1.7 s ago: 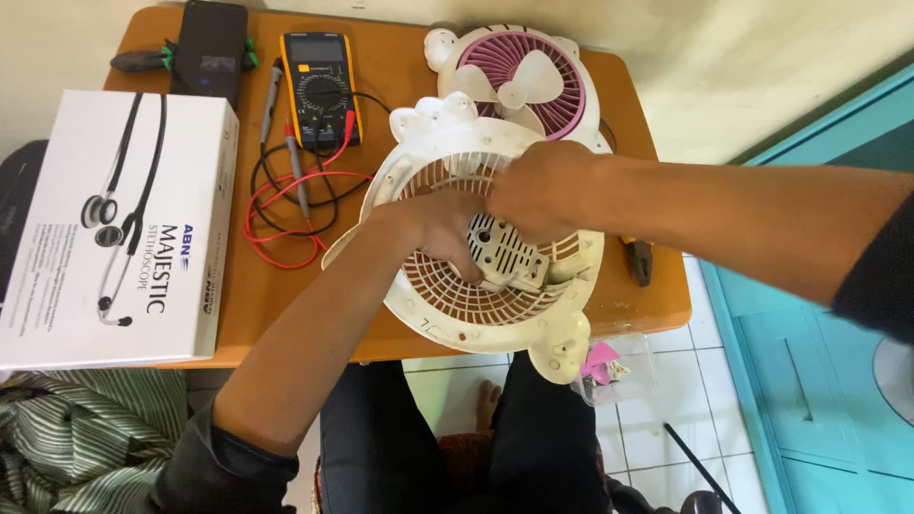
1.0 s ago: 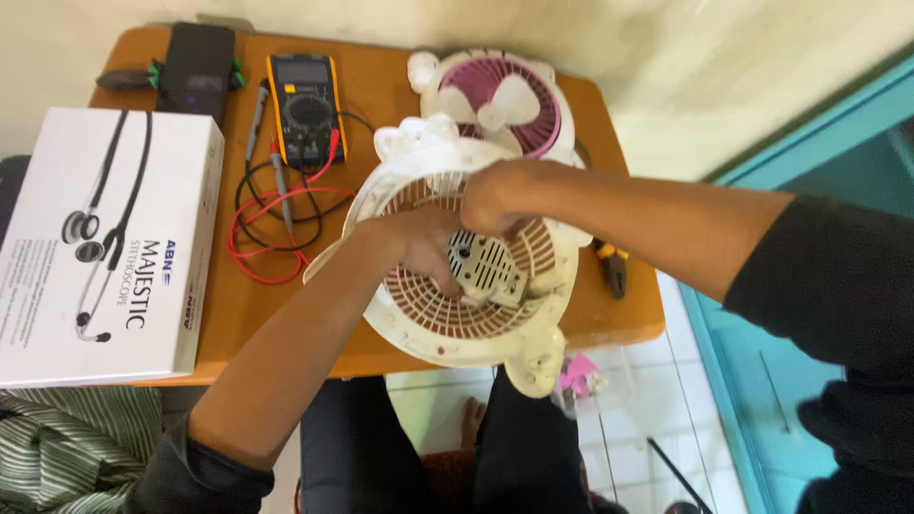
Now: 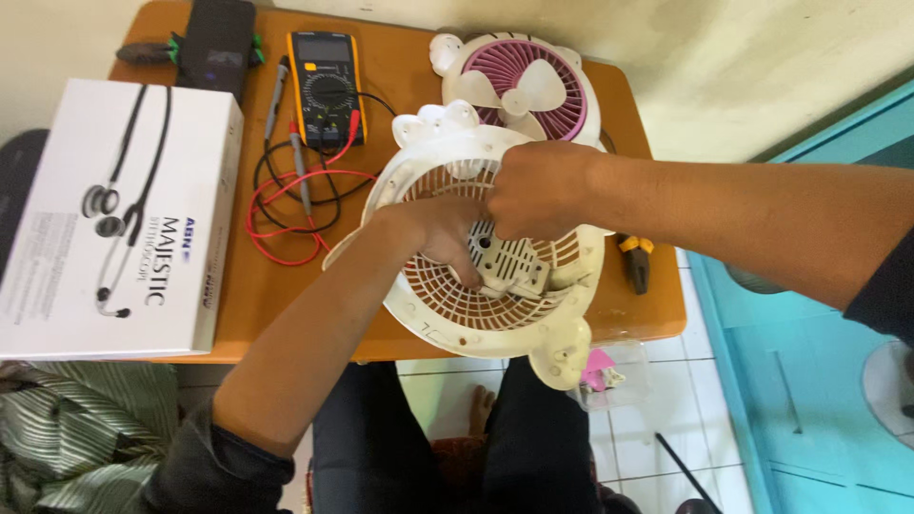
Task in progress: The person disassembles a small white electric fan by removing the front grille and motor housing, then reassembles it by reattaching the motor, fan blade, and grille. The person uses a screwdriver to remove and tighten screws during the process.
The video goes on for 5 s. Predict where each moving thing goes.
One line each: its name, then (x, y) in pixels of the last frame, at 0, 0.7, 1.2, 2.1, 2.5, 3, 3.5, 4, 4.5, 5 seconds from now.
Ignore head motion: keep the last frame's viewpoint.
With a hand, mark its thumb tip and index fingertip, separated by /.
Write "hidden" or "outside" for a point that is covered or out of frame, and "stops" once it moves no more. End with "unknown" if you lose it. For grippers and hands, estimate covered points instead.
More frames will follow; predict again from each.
white fan housing with grille and motor: (488, 240) (481, 238) (480, 244) (480, 245) (476, 242) (477, 244) (485, 239) (477, 246) (473, 239) (461, 232)
left hand: (469, 287)/(486, 236) (461, 290)/(500, 224) (464, 293)/(499, 226) (463, 294)/(498, 227) (465, 290)/(482, 233) (463, 290)/(486, 233) (467, 291)/(490, 229) (463, 292)/(486, 232) stops
right hand: (533, 214)/(540, 208) (536, 229)/(530, 216) (534, 215)/(525, 205) (515, 226)/(525, 218) (523, 218)/(535, 218) (518, 238)/(504, 206) (512, 231)/(528, 223) (499, 228)/(516, 215) (507, 226)/(510, 208) (522, 254)/(516, 233)

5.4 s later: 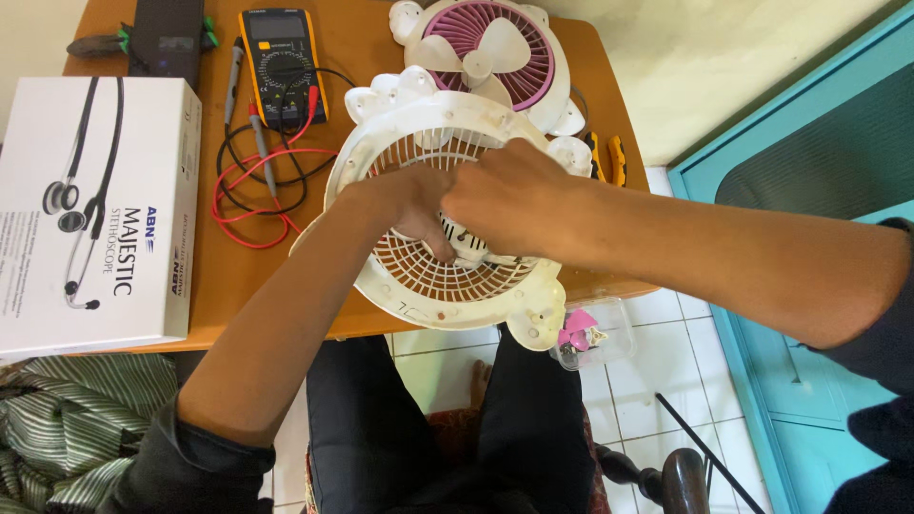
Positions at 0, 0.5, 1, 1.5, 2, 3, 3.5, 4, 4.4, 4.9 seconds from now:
left hand: (444, 265)/(461, 218) (445, 265)/(458, 223) (449, 270)/(461, 217) (453, 269)/(458, 228) (450, 268)/(465, 217) (455, 265)/(470, 214) (453, 267)/(459, 232) (464, 261)/(471, 197) (473, 227)/(485, 209) (491, 234)/(476, 207)
right hand: (495, 225)/(487, 217) (493, 243)/(480, 234) (490, 231)/(493, 222) (483, 226)/(487, 225) (486, 239)/(487, 223) (479, 255)/(479, 254) (463, 251)/(468, 241) (472, 243)/(421, 197) (496, 211)/(470, 200) (484, 217)/(517, 208)

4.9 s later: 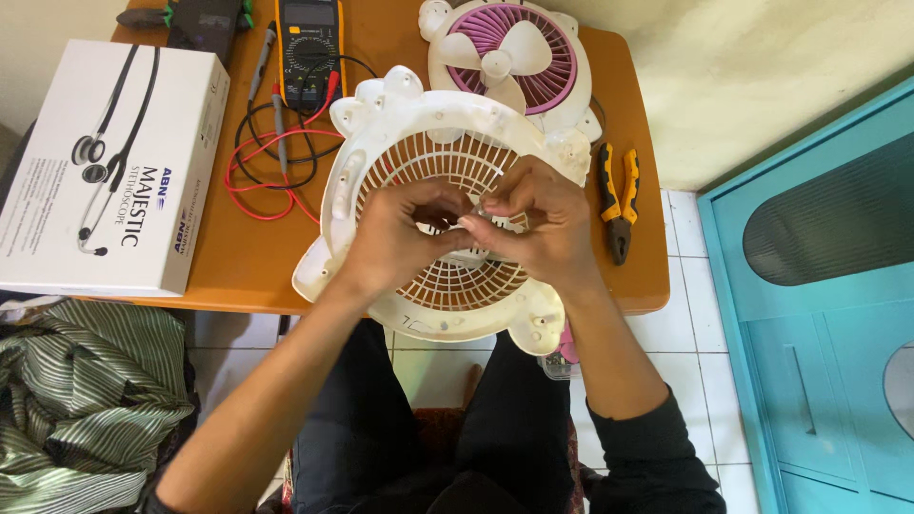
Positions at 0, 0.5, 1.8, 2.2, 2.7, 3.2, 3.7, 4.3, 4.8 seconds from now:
white fan housing with grille and motor: (446, 217) (445, 216) (445, 223) (447, 225) (449, 224) (450, 226) (472, 218) (510, 191) (504, 187)
left hand: (478, 239)/(467, 211) (477, 237)/(467, 205) (477, 259)/(470, 219) (470, 241)/(474, 215) (476, 245)/(468, 221) (331, 182)/(305, 144) (423, 278)/(420, 233) (414, 252)/(427, 157) (399, 241)/(432, 163)
right hand: (469, 219)/(501, 215) (466, 212)/(500, 209) (468, 236)/(507, 227) (476, 234)/(500, 232) (453, 227)/(498, 211) (503, 241)/(484, 239) (522, 240)/(492, 225) (516, 273)/(508, 240) (499, 237)/(504, 233)

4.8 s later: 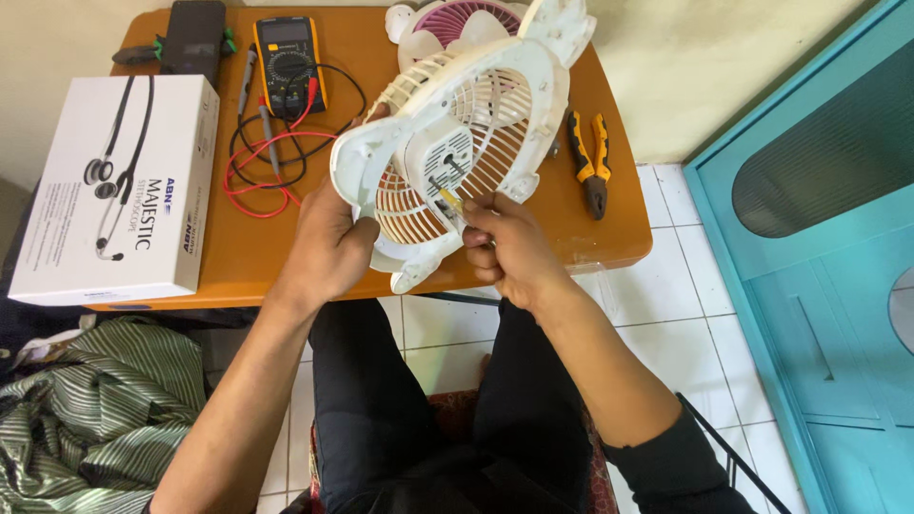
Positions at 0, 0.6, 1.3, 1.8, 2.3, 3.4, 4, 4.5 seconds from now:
small yellow screwdriver: (451, 200) (457, 196) (459, 196) (455, 201) (453, 188) (575, 365) (595, 319) (561, 301)
left hand: (363, 219)/(382, 138) (393, 220)/(420, 146) (388, 203)/(390, 135) (392, 209)/(399, 152) (384, 192)/(388, 148) (370, 177)/(374, 148) (384, 186)/(379, 156) (378, 179)/(348, 139)
right hand: (464, 209)/(469, 207) (468, 199)/(471, 211) (465, 200)/(468, 203) (456, 217)/(465, 203) (452, 200)/(464, 188) (544, 368)/(568, 388) (574, 328)/(582, 315) (550, 312)/(553, 296)

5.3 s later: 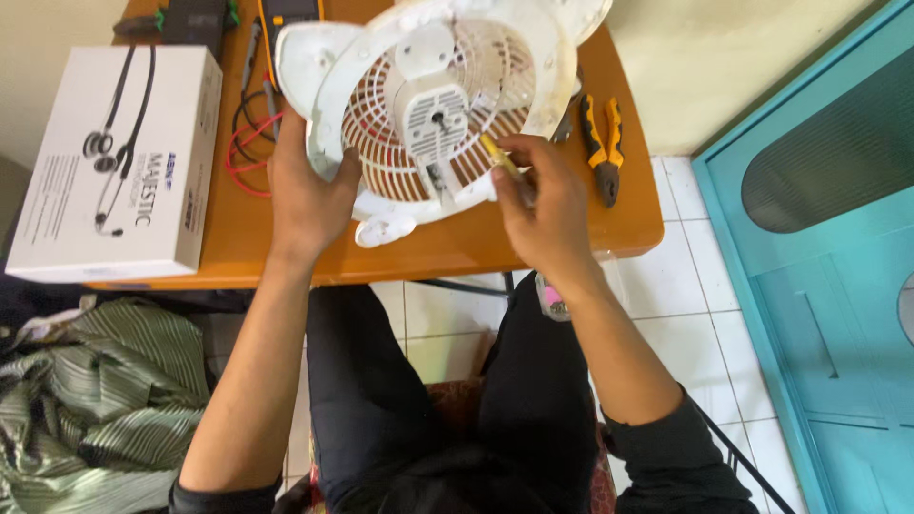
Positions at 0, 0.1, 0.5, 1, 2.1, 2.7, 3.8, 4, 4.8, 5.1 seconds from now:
white fan housing with grille and motor: (440, 111) (442, 112) (480, 96) stops
small yellow screwdriver: (496, 151) (510, 140) (696, 241) hidden (463, 280) (461, 284) (497, 287) (492, 292) (492, 322) (467, 313)
left hand: (353, 147)/(323, 82) (356, 152)/(320, 89) (369, 188)/(343, 171) (496, 276)/(500, 264) (454, 291)/(450, 285) (456, 280)/(453, 275) (462, 296)/(463, 297) (457, 297)/(458, 298) (460, 310)/(457, 306) (460, 307)/(459, 299)
right hand: (501, 171)/(508, 145) (512, 161)/(517, 133) (679, 258)/(693, 239) (514, 291)/(516, 285) (479, 280)/(476, 284) (472, 282)/(469, 284) (495, 290)/(495, 287) (490, 294)/(491, 297) (488, 318)/(489, 325) (469, 320)/(478, 305)

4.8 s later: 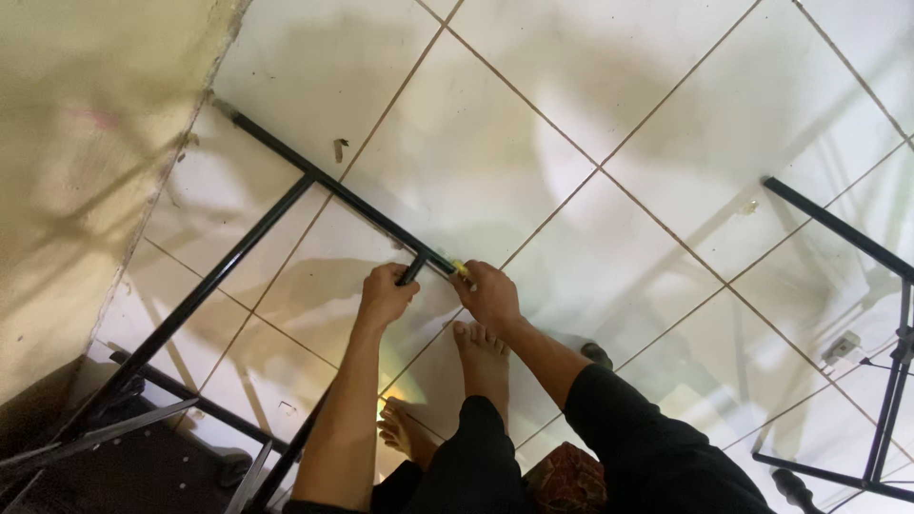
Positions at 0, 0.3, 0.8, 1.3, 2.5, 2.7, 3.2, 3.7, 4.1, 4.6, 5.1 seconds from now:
small yellow screwdriver: (461, 270) (425, 288) (432, 291) (432, 295) (468, 319) (473, 327) (499, 297) hidden hidden hidden hidden
left hand: (415, 288)/(410, 277) (411, 289)/(404, 269) (409, 283)/(403, 256) (414, 292)/(416, 261) (443, 317)/(448, 305) (442, 312)/(448, 301) (425, 333)/(433, 319) outside unknown
right hand: (451, 275)/(462, 273) (436, 291)/(427, 262) (446, 291)/(431, 258) (437, 285)/(433, 270) (474, 304)/(462, 299) (477, 312)/(471, 307) (478, 313)/(482, 308) unknown

